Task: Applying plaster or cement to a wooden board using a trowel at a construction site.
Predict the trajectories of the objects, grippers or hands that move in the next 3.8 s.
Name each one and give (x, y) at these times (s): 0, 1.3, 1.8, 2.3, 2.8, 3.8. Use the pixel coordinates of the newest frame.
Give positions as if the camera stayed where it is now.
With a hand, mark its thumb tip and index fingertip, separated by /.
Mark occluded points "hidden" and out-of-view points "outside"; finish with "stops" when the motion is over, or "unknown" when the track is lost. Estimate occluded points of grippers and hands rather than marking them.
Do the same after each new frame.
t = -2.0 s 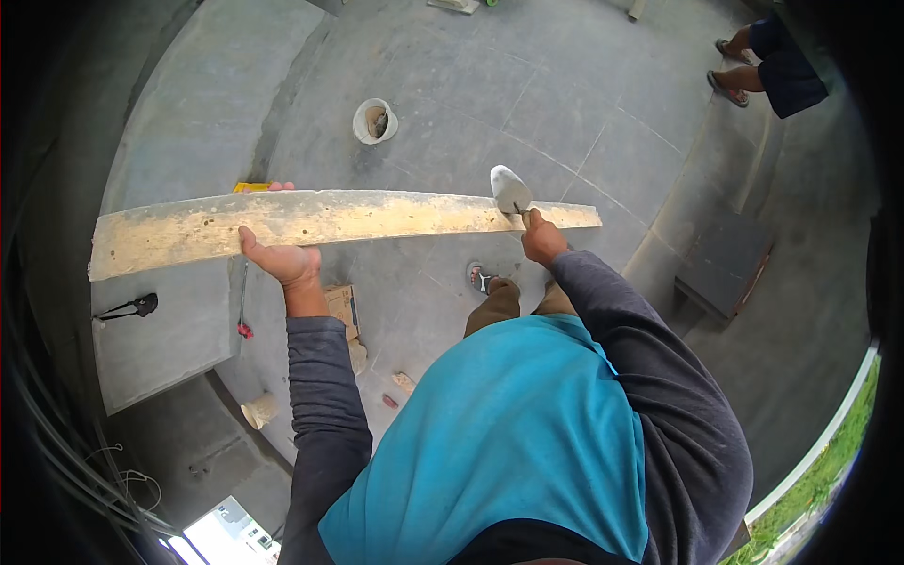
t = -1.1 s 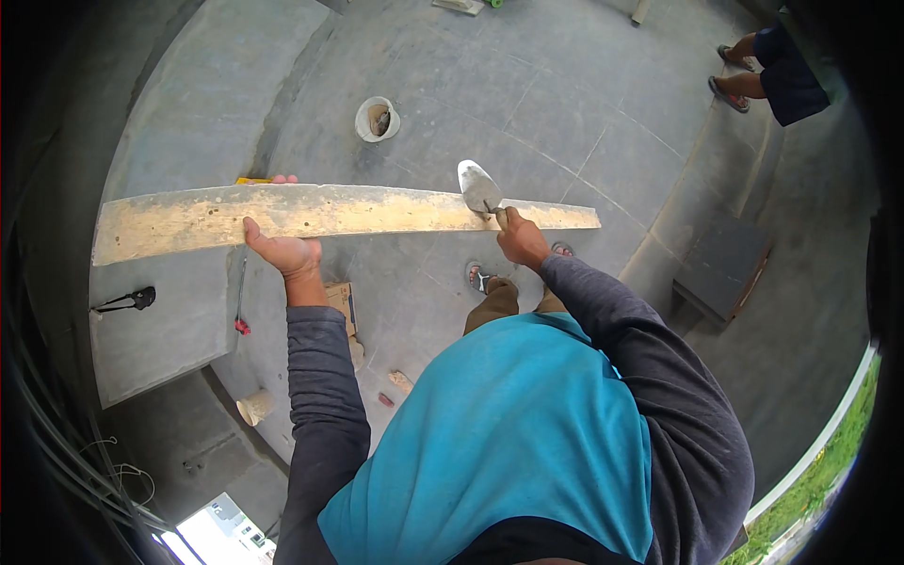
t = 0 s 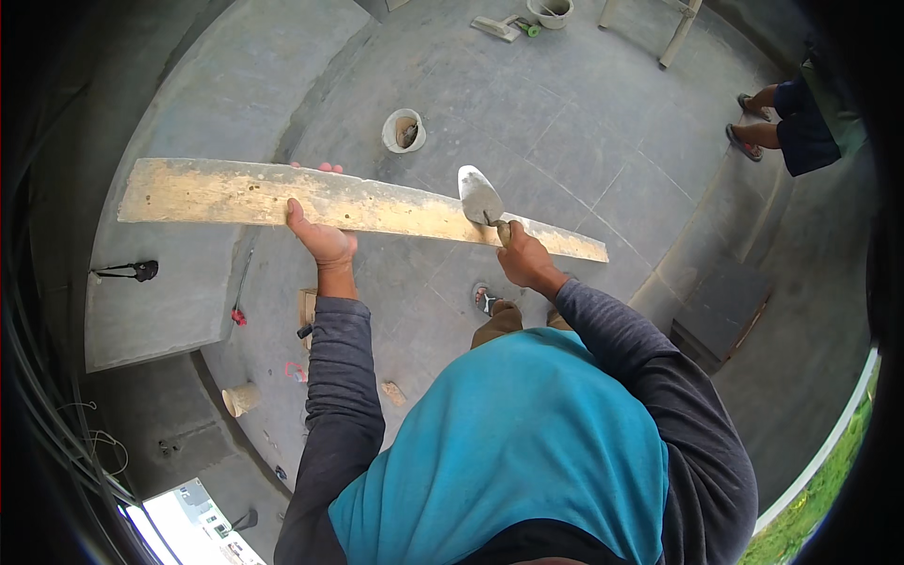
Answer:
long wooden board: (360, 205) (358, 203) (388, 214) stops
metal trowel: (483, 202) (455, 192) (476, 226) (495, 219) (512, 222) (572, 244)
left hand: (287, 194)/(301, 161) (291, 189)/(300, 158) (277, 201)/(291, 165) (275, 208)/(292, 168) stops
right hand: (501, 246)/(509, 224) (479, 239)/(486, 213) (496, 262)/(500, 260) (507, 242)/(506, 248) (512, 235)/(504, 251) (540, 250)/(535, 260)

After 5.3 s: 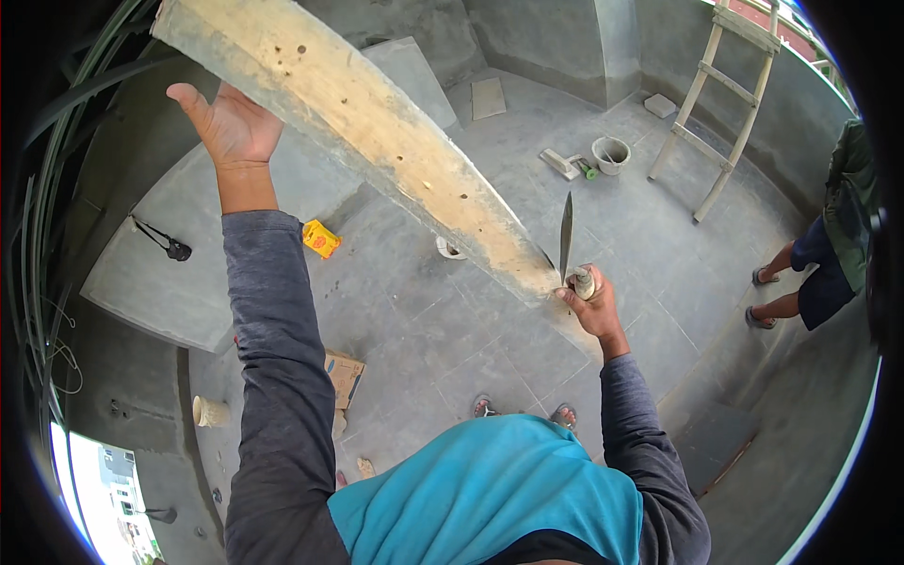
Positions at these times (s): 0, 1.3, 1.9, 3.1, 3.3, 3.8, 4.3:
long wooden board: (381, 134) (452, 303) (450, 305) (449, 308) (446, 307) (440, 303) (436, 300)
metal trowel: (568, 247) (552, 344) (553, 342) (539, 326) (551, 320) (517, 338) (528, 314)
left hand: (173, 87)/(255, 34) (278, 280)/(293, 244) (282, 286)/(296, 249) (285, 288)/(299, 259) (284, 288)/(297, 259) (286, 285)/(302, 250) (290, 283)/(308, 245)
right hand: (560, 285)/(574, 276) (570, 379)/(575, 359) (574, 370)/(574, 352) (559, 361)/(564, 351) (553, 361)/(556, 361) (540, 369)/(550, 360) (533, 363)/(545, 348)

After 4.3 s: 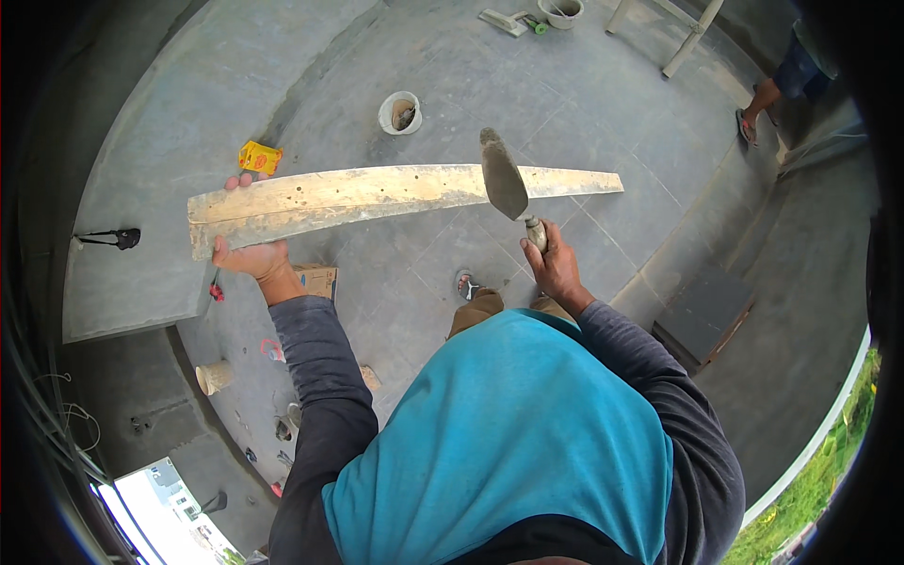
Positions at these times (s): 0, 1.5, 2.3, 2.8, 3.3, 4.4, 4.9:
long wooden board: (395, 191) (401, 185) (398, 187) (389, 188) (384, 189) (371, 188) (368, 189)
metal trowel: (507, 185) (498, 218) (522, 216) (498, 214) (450, 219) (391, 232) (426, 220)
left hand: (215, 234)/(224, 178) (213, 225)/(226, 168) (218, 217)/(231, 174) (223, 216)/(235, 174) stops
right hand: (524, 241)/(534, 222) (544, 273)/(550, 242) (559, 257)/(561, 225) (538, 252)/(534, 216) (515, 256)/(502, 220) (486, 259)/(459, 223) (502, 256)/(473, 219)

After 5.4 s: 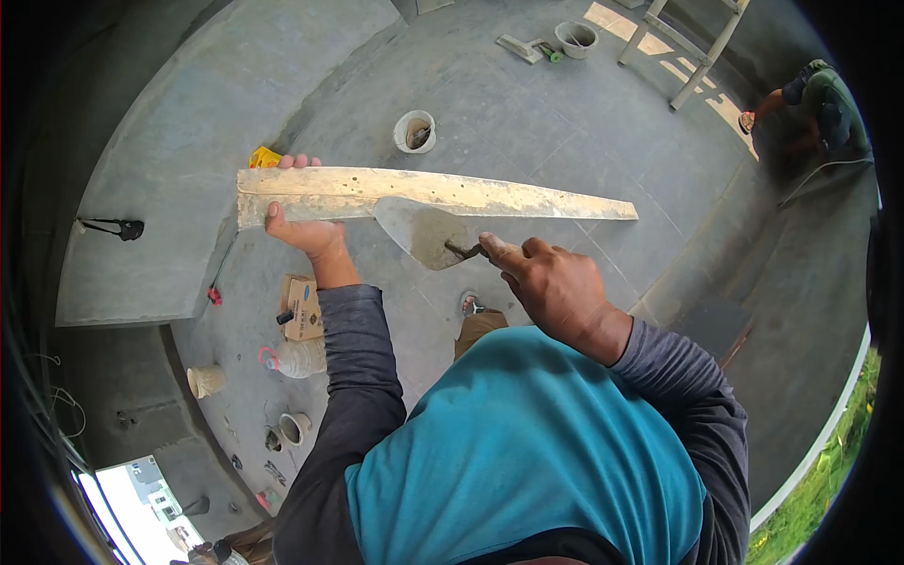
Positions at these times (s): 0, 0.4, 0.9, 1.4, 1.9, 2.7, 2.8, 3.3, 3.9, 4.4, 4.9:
long wooden board: (424, 191) (432, 190) (439, 191) (447, 197) (453, 195) stops
metal trowel: (432, 237) (466, 230) (493, 237) (558, 226) (561, 226) (578, 225) (575, 226) (573, 217) (556, 197) stops
left hand: (270, 200)/(278, 155) (264, 208)/(257, 172) (247, 210)/(238, 181) (242, 220)/(238, 193) (239, 222)/(233, 189) (237, 213)/(232, 177) (237, 212)/(232, 177) stops
right hand: (529, 266)/(499, 230) (530, 267)/(517, 233) (542, 276)/(536, 249) (584, 255)/(589, 242) (593, 251)/(594, 249) (600, 252)/(599, 247) (600, 252)/(599, 246) (592, 248)/(594, 244) (568, 229)/(574, 226) stops

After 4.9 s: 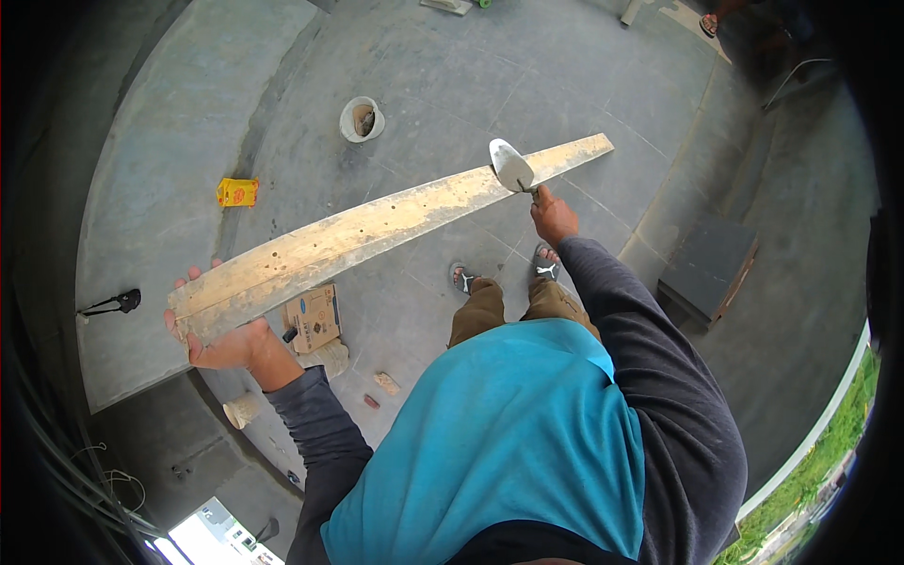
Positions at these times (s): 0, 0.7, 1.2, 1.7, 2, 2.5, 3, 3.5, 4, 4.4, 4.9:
metal trowel: (514, 169) (495, 179) (514, 174) (520, 175) (509, 179) (519, 180) (523, 177) (463, 197) (459, 193) (438, 194) (421, 191)
right hand: (534, 201)/(540, 195) (529, 208)/(533, 199) (536, 207)/(541, 195) (539, 206)/(542, 199) (537, 209)/(540, 202) (540, 209)/(544, 205) (541, 206)/(544, 200) (510, 222)/(509, 215) (506, 220)/(506, 214) (491, 218)/(493, 212) (478, 218)/(479, 208)

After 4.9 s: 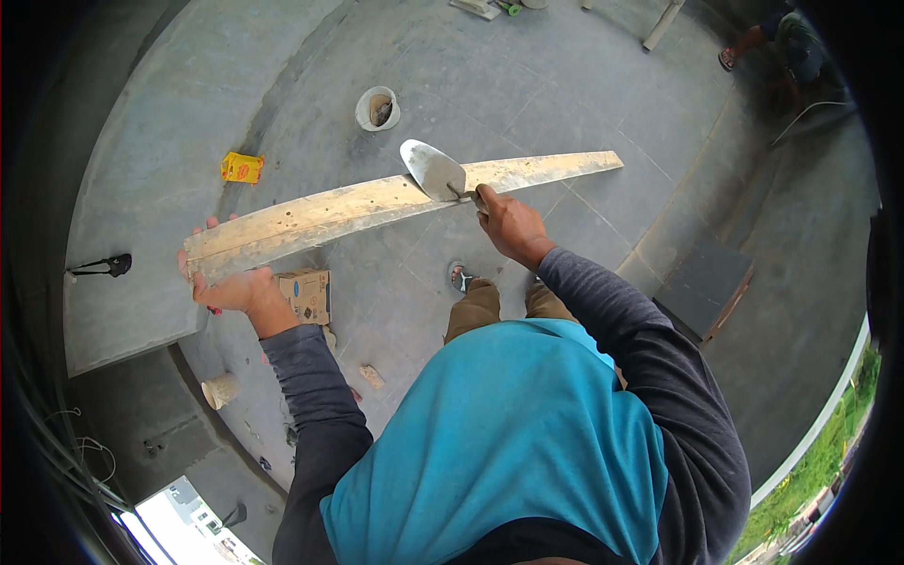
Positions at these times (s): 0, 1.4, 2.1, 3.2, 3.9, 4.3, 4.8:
long wooden board: (390, 199) (401, 195) (372, 206) (363, 201) (412, 196) stops
metal trowel: (439, 175) (478, 187) (421, 206) (323, 204) (246, 233) (564, 177) (515, 172)
left hand: (193, 266)/(186, 236) (194, 263)/(184, 230) (203, 258)/(197, 228) (188, 274)/(186, 222) (194, 271)/(196, 225) (208, 276)/(213, 271) (201, 272)/(205, 263)
right hand: (492, 208)/(493, 199) (514, 219)/(516, 212) (464, 241)/(463, 218) (381, 239)/(365, 203) (342, 241)/(330, 205) (554, 220)/(557, 216) (524, 214)/(533, 210)

